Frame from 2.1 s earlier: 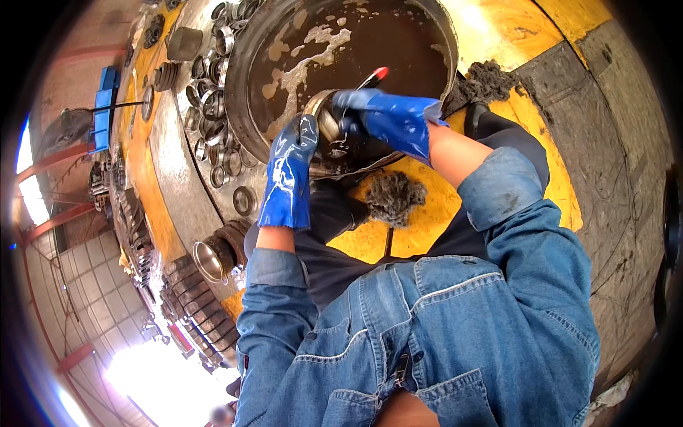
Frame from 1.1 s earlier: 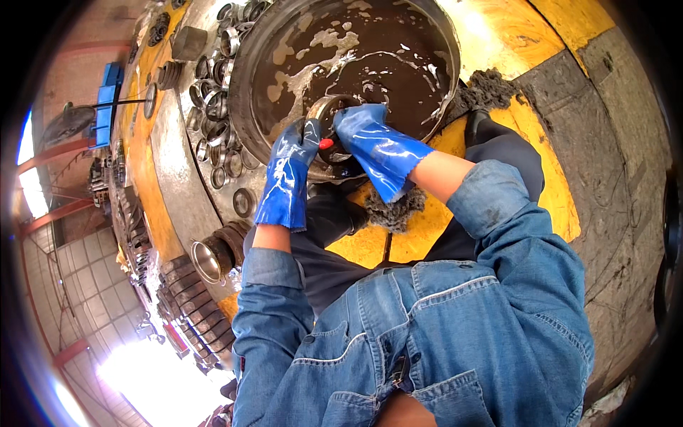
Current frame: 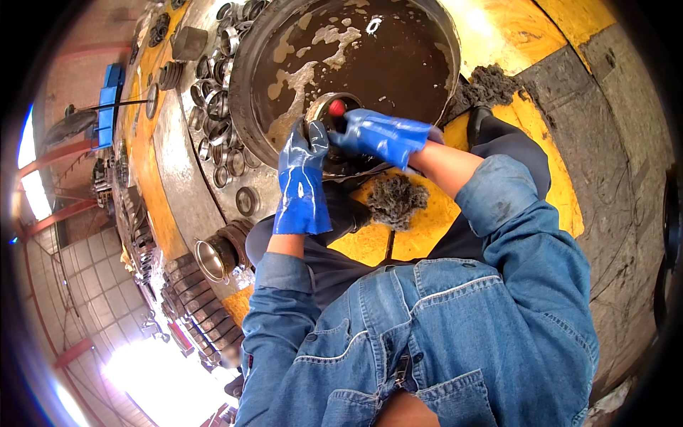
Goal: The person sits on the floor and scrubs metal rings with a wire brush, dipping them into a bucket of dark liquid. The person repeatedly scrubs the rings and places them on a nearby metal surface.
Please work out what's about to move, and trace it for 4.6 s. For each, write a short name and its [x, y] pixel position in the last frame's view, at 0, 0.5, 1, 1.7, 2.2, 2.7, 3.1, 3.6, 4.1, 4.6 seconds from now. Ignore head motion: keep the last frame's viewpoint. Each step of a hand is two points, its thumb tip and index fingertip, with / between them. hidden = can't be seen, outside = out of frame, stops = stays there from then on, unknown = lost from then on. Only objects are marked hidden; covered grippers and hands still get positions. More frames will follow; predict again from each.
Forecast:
wire brush with red-tipped black handle: [338, 126] [344, 118] [363, 109] [361, 108] [343, 121] [348, 115] [359, 112] [342, 119] [345, 120] [355, 114]
left hand: [319, 120]/[304, 115] [339, 90]/[324, 96] [325, 125]/[300, 121] [328, 124]/[303, 124] [331, 105]/[308, 101] [329, 115]/[307, 110] [332, 125]/[303, 125] [331, 108]/[308, 106] [329, 121]/[307, 117] [325, 132]/[305, 127]
right hand: [331, 134]/[344, 139] [341, 130]/[351, 131] [344, 115]/[346, 133] [344, 117]/[347, 132] [343, 135]/[350, 132] [348, 133]/[353, 130] [361, 129]/[351, 133] [343, 135]/[349, 134] [343, 133]/[354, 130] [345, 133]/[352, 138]

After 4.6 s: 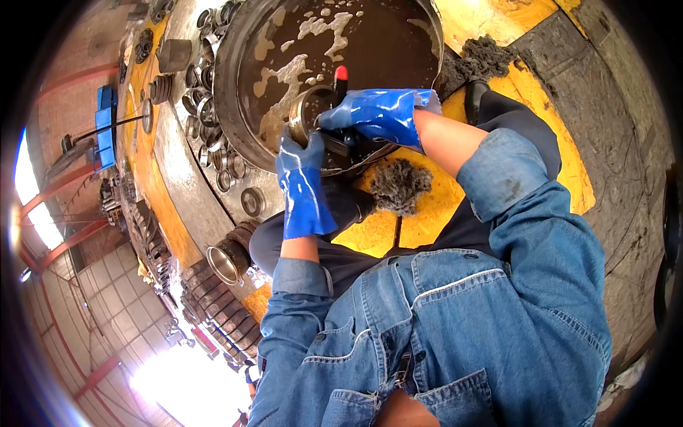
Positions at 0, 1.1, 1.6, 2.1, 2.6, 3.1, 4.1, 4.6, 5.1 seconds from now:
wire brush with red-tipped black handle: [339, 107] [359, 72] [359, 71] [358, 80] [367, 67] [336, 42] [350, 54] [347, 68] [312, 116]
left hand: [313, 130]/[293, 127] [324, 127]/[306, 106] [316, 119]/[311, 109] [322, 118]/[311, 111] [291, 109]/[287, 89] unknown
right hand: [331, 128]/[340, 132] [366, 95]/[367, 98] [353, 84]/[364, 76] [357, 90]/[366, 85] [356, 79]/[370, 79] [321, 39]/[332, 50] [327, 77]/[325, 73] [334, 68]/[349, 74] [298, 129]/[298, 120]

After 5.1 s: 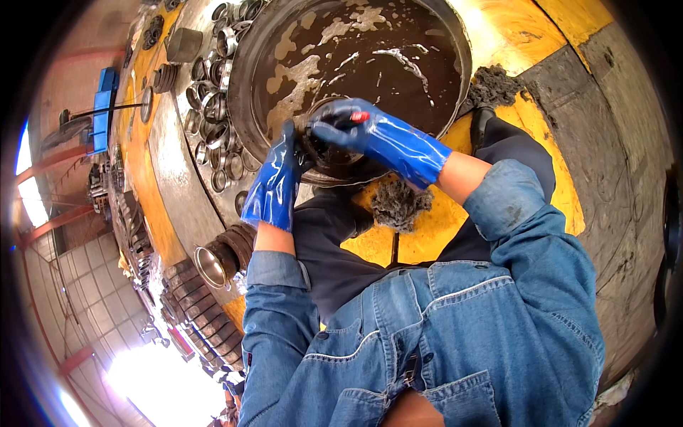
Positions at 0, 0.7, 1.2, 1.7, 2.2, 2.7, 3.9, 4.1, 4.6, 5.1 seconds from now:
wire brush with red-tipped black handle: [333, 124] [360, 127] [344, 141] [358, 115] [358, 121] [362, 124] [353, 134] [362, 132] [369, 117] [373, 117]
left hand: [287, 120]/[307, 129] [310, 122]/[316, 125] [316, 122]/[319, 131] [318, 121]/[321, 130] [320, 122]/[311, 132] [338, 134]/[308, 133] [327, 111]/[314, 112] [333, 108]/[319, 109] [335, 125]/[315, 126] [339, 137]/[304, 137]
right hand: [318, 134]/[317, 126] [351, 130]/[353, 140] [337, 124]/[327, 113] [354, 131]/[362, 132] [342, 126]/[349, 141] [351, 140]/[359, 146] [353, 144]/[363, 143] [356, 147]/[366, 141] [361, 134]/[368, 139] [360, 132]/[364, 143]

